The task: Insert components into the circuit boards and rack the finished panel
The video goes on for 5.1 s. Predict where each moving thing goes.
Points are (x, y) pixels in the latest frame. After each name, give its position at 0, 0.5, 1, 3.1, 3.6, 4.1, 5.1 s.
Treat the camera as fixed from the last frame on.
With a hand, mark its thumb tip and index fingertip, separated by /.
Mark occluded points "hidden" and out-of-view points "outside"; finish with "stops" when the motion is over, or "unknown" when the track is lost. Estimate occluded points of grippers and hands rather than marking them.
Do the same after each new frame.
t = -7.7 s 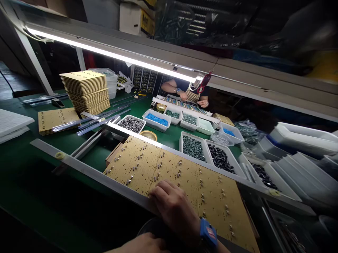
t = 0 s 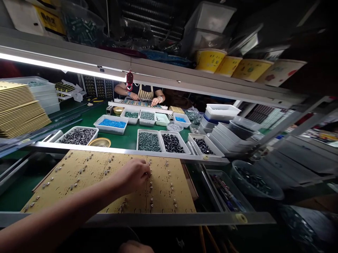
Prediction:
left hand: (146, 174)/(151, 178) (149, 174)/(148, 176) (152, 173)/(147, 175) (143, 189)/(147, 194) (147, 186)/(148, 192) (146, 189)/(149, 195) (149, 188)/(148, 190)

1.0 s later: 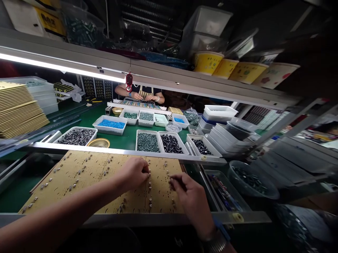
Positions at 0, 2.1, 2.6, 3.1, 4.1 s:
left hand: (151, 173)/(146, 175) (142, 189)/(146, 194) (146, 186)/(147, 192) (145, 189)/(148, 195) (148, 188)/(147, 190)

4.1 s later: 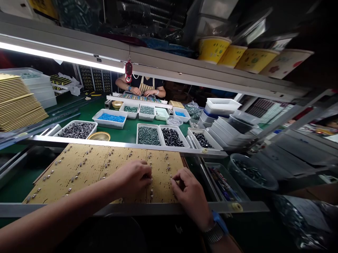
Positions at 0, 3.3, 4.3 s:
left hand: (150, 180)/(148, 182) (147, 193)/(148, 200) (150, 197)/(148, 202)

